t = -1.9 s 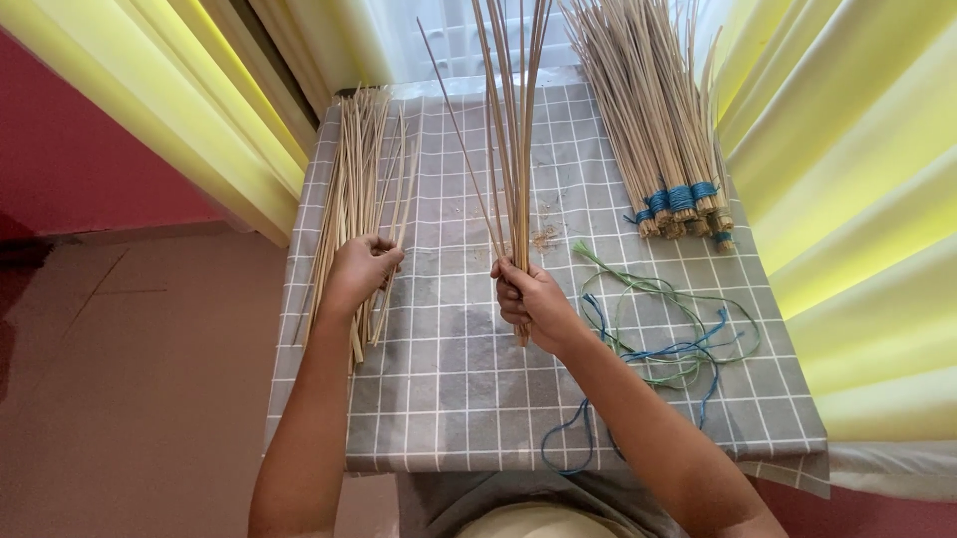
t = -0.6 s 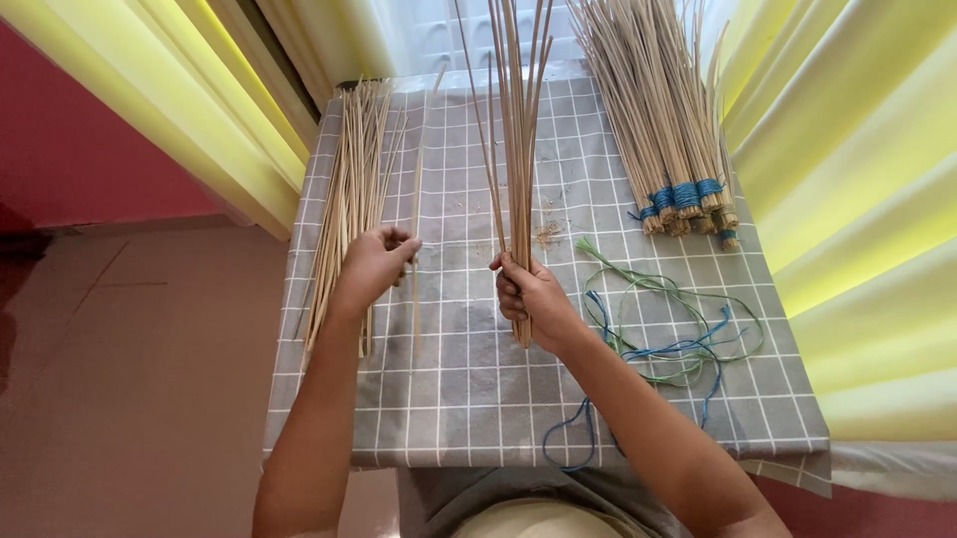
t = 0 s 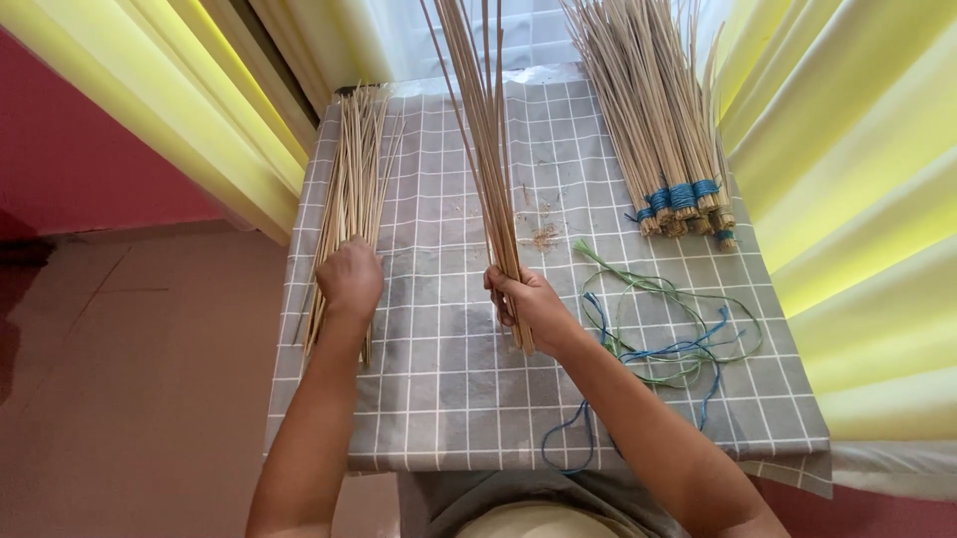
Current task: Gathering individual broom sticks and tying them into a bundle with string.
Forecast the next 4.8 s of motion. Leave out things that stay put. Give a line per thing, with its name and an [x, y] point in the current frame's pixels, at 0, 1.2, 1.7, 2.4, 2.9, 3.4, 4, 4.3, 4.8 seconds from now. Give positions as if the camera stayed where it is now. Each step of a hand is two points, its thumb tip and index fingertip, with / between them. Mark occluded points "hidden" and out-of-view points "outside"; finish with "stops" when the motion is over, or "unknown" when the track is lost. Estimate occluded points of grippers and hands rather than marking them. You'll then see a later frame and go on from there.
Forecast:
bundle of broom sticks: [493, 176] [512, 175] [493, 181] [500, 179] [505, 179] [509, 180] [522, 181] [524, 181] [530, 182]
thin broom stick: hidden [399, 245] [445, 193] [479, 197] [477, 197] [482, 195] hidden hidden hidden
few thin broom sticks: hidden hidden hidden hidden hidden [360, 247] [453, 226] [490, 226] [493, 227]
left hand: [379, 257]/[362, 259] [404, 256]/[393, 257] [471, 241]/[465, 236] [393, 252]/[378, 256] [373, 268]/[356, 266] [385, 261]/[374, 260] [469, 263]/[466, 255] [495, 281]/[488, 274] [494, 278]/[489, 277]
right hand: [486, 265]/[489, 282] [497, 257]/[496, 273] [476, 269]/[480, 277] [485, 265]/[484, 281] [488, 264]/[485, 283] [488, 262]/[485, 281] [502, 250]/[488, 264] [491, 258]/[491, 267] [490, 258]/[492, 263]

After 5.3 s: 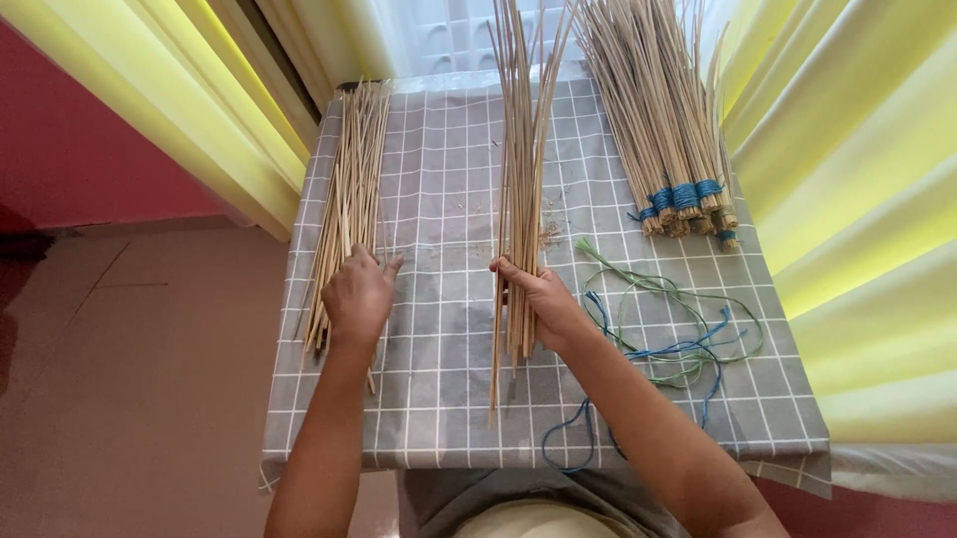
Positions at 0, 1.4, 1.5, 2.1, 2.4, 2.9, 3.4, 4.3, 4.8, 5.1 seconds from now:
bundle of broom sticks: [520, 187] [509, 191] [511, 190] [495, 192] [497, 192] [498, 192] [504, 194] [512, 196] [528, 198] [530, 193]
few thin broom sticks: hidden [344, 241] [347, 239] [455, 211] [463, 213] [476, 222] hidden hidden hidden hidden
pair of thin broom sticks: hidden hidden hidden hidden hidden hidden hidden [386, 231] [463, 225] [497, 233]
left hand: [403, 263]/[379, 273] [349, 258]/[339, 264] [353, 254]/[343, 260] [466, 229]/[461, 230] [472, 229]/[465, 230] [483, 235]/[473, 234] [380, 256]/[359, 256] [388, 256]/[384, 262] [471, 271]/[471, 266] [504, 293]/[500, 281]
right hand: [498, 257]/[498, 266] [494, 260]/[490, 277] [494, 260]/[489, 276] [483, 266]/[489, 283] [480, 272]/[492, 284] [482, 272]/[493, 286] [487, 266]/[484, 280] [495, 264]/[486, 272] [512, 250]/[502, 262] [497, 255]/[498, 260]

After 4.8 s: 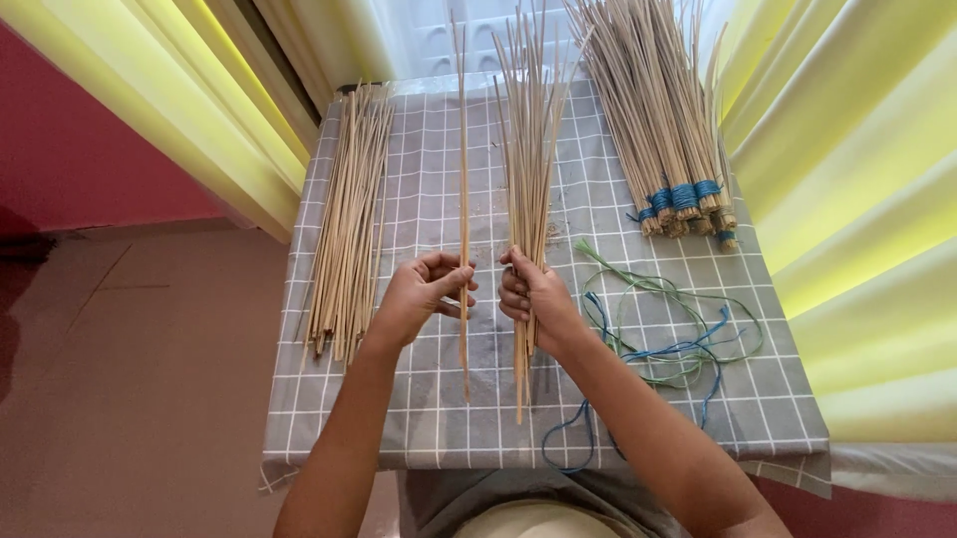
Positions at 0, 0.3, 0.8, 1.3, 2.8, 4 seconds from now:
pair of thin broom sticks: [464, 224] [497, 232] [493, 231] [481, 231] hidden hidden
thin broom stick: hidden hidden hidden hidden [392, 240] [495, 236]
left hand: [471, 270]/[471, 265] [504, 292]/[500, 280] [496, 290]/[494, 284] [487, 283]/[493, 276] [391, 274]/[380, 284] [376, 266]/[351, 266]

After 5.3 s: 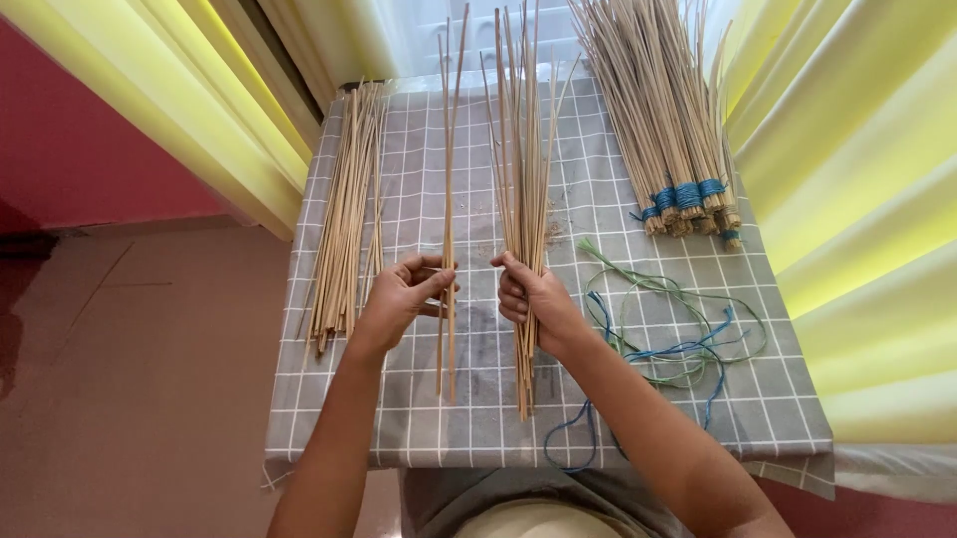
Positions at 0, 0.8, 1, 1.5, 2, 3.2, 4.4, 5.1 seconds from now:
bundle of broom sticks: [525, 206] [528, 204] [523, 204] [526, 207] [524, 210] [532, 211] [525, 216] [442, 178]
pair of thin broom sticks: [449, 217] [502, 225] [502, 232] hidden hidden hidden hidden hidden
few thin broom sticks: hidden hidden hidden hidden [351, 228] [507, 231] hidden hidden
thin broom stick: hidden hidden hidden [380, 231] [380, 231] [380, 231] [409, 237] hidden
left hand: [455, 273]/[452, 265] [497, 289]/[492, 286] [423, 270]/[421, 278] [360, 263]/[356, 270] [375, 262]/[359, 267] [493, 276]/[492, 278] [409, 278]/[411, 283] [489, 196]/[470, 153]
right hand: [504, 256]/[494, 263] [496, 261]/[499, 266] [497, 264]/[499, 266] [499, 262]/[492, 267] [501, 262]/[494, 266] [496, 257]/[502, 271] [495, 255]/[484, 260] [438, 277]/[442, 289]

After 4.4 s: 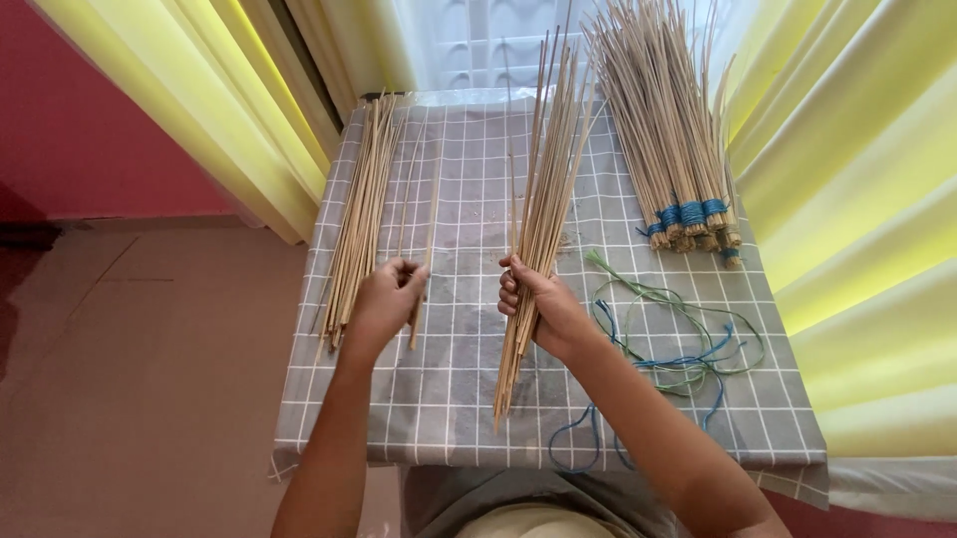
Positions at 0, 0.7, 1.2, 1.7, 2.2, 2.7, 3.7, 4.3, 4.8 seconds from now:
bundle of broom sticks: [541, 221] [472, 178] [471, 159] [453, 156] [490, 157] [479, 159] [462, 159] [475, 157] [459, 154]
left hand: [428, 275]/[428, 280] [519, 195]/[500, 156] [520, 204]/[516, 197] [505, 220]/[505, 238] [537, 236]/[526, 243] [520, 235]/[515, 248] [513, 231]/[508, 231] [517, 224]/[509, 221] [516, 218]/[509, 218]
right hand: [511, 256]/[499, 262] [460, 273]/[462, 285] [455, 297]/[456, 281] [485, 326]/[496, 302] [477, 310]/[492, 313] [479, 311]/[498, 312] [477, 313]/[489, 292] [487, 299]/[486, 288] [479, 295]/[482, 280]

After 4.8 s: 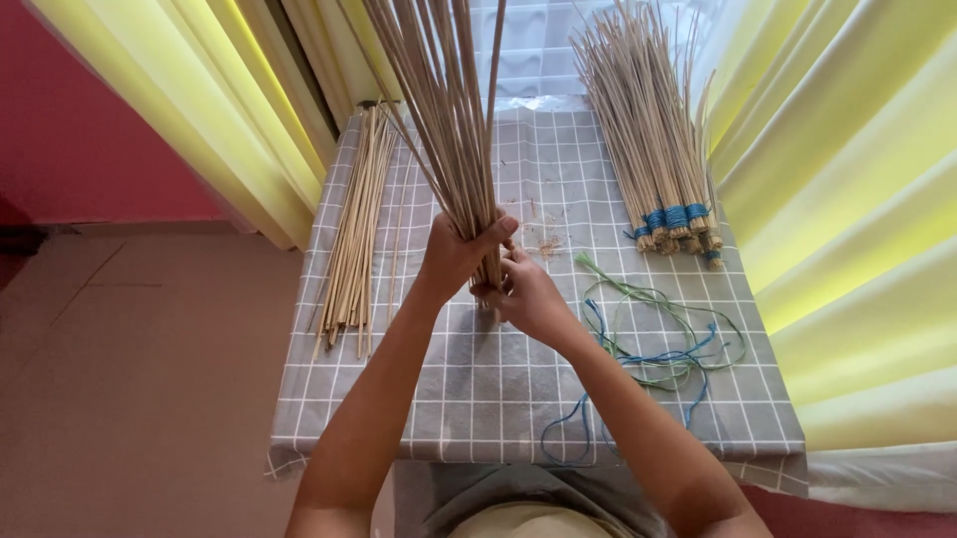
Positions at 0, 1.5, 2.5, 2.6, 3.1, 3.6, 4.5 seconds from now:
bundle of broom sticks: [461, 157] [477, 155] [464, 161] [461, 160] [478, 160] [357, 168] [327, 313]
left hand: [515, 217]/[508, 218] [520, 189]/[507, 220] [513, 221]/[499, 252] [517, 224]/[499, 255] [527, 243]/[507, 270] [474, 216]/[469, 262] [532, 350]/[554, 337]
right hand: [478, 294]/[481, 279] [481, 289]/[497, 290] [485, 307]/[490, 308] [487, 307]/[491, 309] [495, 312]/[492, 316] [484, 316]/[494, 296] [519, 378]/[528, 389]

